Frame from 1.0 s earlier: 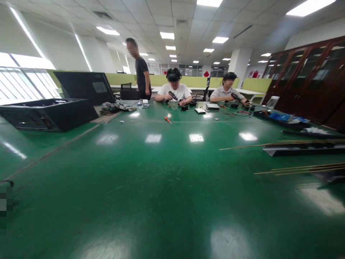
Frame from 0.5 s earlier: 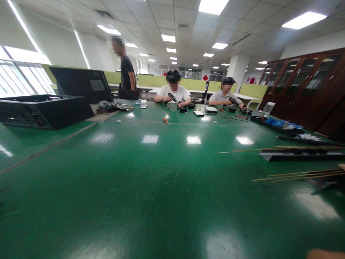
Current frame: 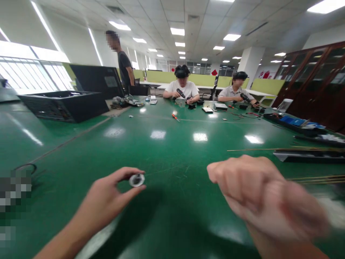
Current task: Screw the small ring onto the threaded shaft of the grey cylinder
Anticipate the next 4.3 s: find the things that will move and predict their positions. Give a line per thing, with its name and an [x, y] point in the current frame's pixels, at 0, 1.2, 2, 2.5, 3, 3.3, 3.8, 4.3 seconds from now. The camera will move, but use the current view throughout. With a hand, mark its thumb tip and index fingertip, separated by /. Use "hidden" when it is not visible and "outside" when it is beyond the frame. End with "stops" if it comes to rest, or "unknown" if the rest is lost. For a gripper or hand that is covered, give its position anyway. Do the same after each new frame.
grey cylinder with threaded shaft: [137, 180] [174, 183] [172, 182] [172, 183] [172, 181] [171, 180] [170, 178] [169, 178]
left hand: [153, 187]/[152, 175] [176, 188]/[179, 179] [175, 188]/[177, 179] [175, 187]/[177, 178] [174, 185]/[177, 177] [173, 185]/[175, 175] [172, 183]/[174, 174] [171, 182]/[173, 173]
right hand: [239, 187]/[232, 205] [180, 188]/[181, 188] [180, 186]/[180, 188] [180, 187]/[182, 188] [180, 184]/[182, 187] [180, 182]/[181, 184] [181, 181]/[180, 181] [181, 180]/[181, 180]

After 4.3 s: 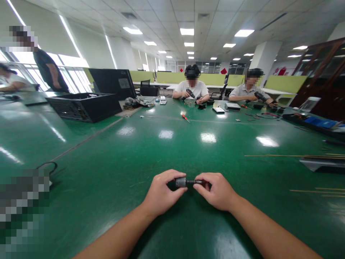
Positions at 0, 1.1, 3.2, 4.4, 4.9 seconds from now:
grey cylinder with threaded shaft: [182, 183] [181, 182] [185, 228] hidden hidden
grey cylinder with threaded shaft: hidden hidden hidden outside [112, 213]
left hand: [185, 187]/[187, 178] [184, 186]/[186, 177] [164, 243]/[175, 225] unknown
right hand: [195, 187]/[195, 186] [197, 185]/[197, 185] [185, 242]/[178, 232] [187, 220]/[180, 211] [186, 220]/[180, 211]

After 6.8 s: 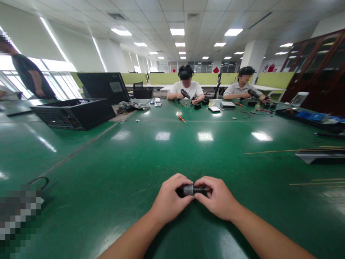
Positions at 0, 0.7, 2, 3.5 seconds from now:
grey cylinder with threaded shaft: [190, 190] [189, 190] [188, 188] [184, 181]
left hand: [192, 196]/[194, 187] [192, 196]/[194, 186] [190, 192]/[192, 183] [189, 187]/[187, 177]
right hand: [198, 195]/[195, 191] [197, 193]/[194, 192] [197, 191]/[196, 190] [203, 177]/[202, 181]

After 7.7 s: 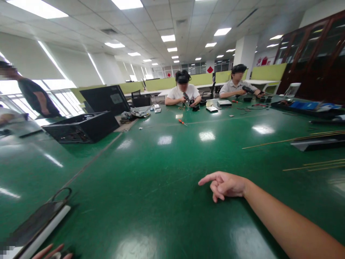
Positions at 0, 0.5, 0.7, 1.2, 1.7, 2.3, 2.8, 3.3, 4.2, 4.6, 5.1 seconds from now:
grey cylinder with threaded shaft: hidden hidden hidden [185, 186] [190, 193] [191, 194] [191, 194] [191, 194] stops
right hand: [218, 195]/[199, 186] [213, 203]/[197, 192] [212, 200]/[197, 191] [199, 195]/[193, 180] [201, 198]/[195, 190] [199, 197]/[196, 194] [199, 196]/[197, 196] [199, 198]/[198, 194] [200, 195]/[199, 194] [200, 193]/[199, 192] [200, 192]/[199, 191]

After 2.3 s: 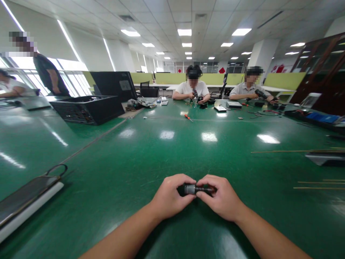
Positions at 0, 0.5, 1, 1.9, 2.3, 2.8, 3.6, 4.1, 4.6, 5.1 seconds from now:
right hand: [199, 195]/[196, 190] [199, 193]/[196, 192] [199, 195]/[198, 191] [200, 192]/[199, 191] [201, 190]/[199, 189] [200, 189]/[199, 187] [202, 189]/[200, 187] [203, 189]/[201, 185] [203, 187]/[201, 185] [205, 188]/[204, 186]

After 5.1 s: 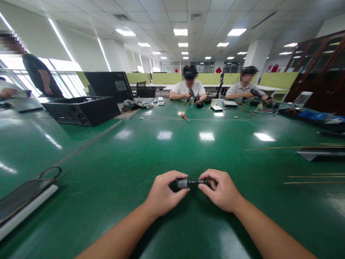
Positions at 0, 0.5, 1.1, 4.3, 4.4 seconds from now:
right hand: [201, 186]/[200, 184] [201, 185]/[201, 183] [202, 183]/[201, 182] [197, 194]/[190, 182] [200, 194]/[192, 177]

